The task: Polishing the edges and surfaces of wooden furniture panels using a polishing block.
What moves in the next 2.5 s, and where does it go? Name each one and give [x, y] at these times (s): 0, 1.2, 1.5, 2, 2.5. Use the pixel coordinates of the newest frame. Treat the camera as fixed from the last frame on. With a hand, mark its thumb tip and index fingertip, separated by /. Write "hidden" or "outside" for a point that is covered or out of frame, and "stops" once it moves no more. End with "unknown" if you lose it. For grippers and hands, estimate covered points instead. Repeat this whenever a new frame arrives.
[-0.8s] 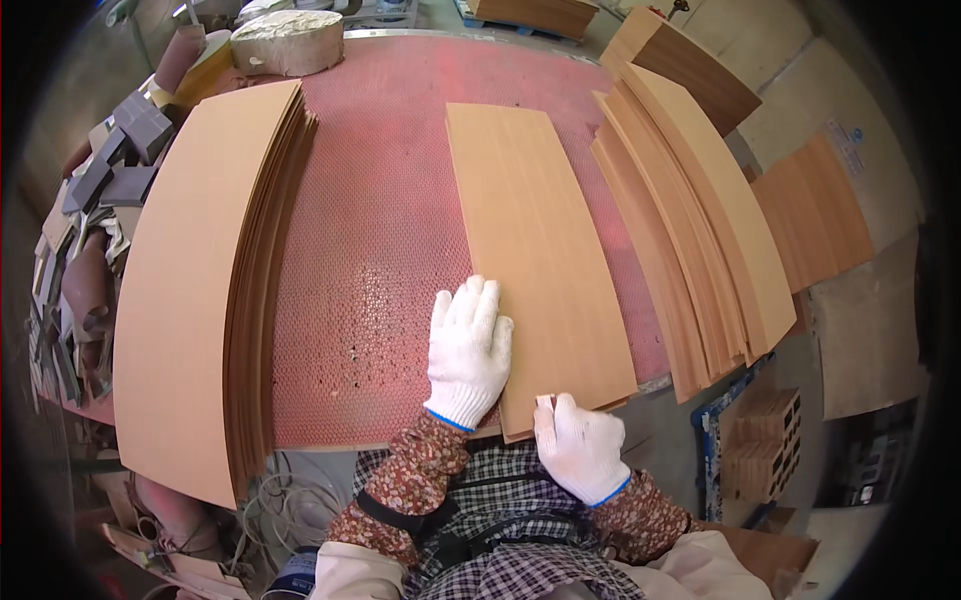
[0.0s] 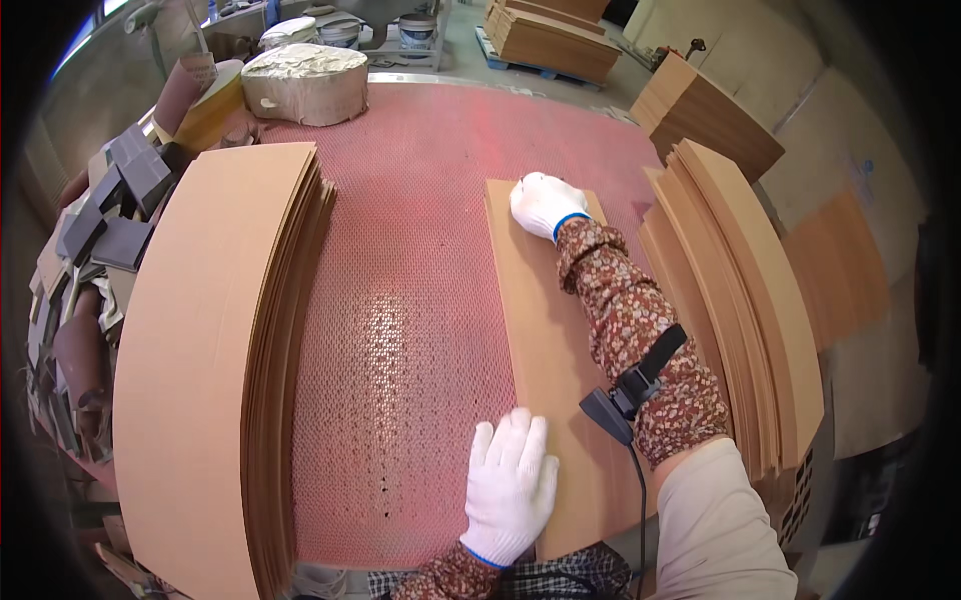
thin rectangular wooden panel: [568, 345] [568, 345] [568, 345] [552, 346] [526, 346]
small pale polishing block: [521, 181] [575, 438] [576, 538] [645, 465] [620, 488]
left hand: [547, 464]/[540, 422] [542, 435]/[540, 404] [537, 430]/[538, 401] [534, 495]/[526, 471] [493, 506]/[480, 482]
right hand: [521, 194]/[530, 194] [570, 445]/[582, 454] [571, 545]/[580, 549] [640, 472]/[645, 475] [617, 496]/[616, 498]

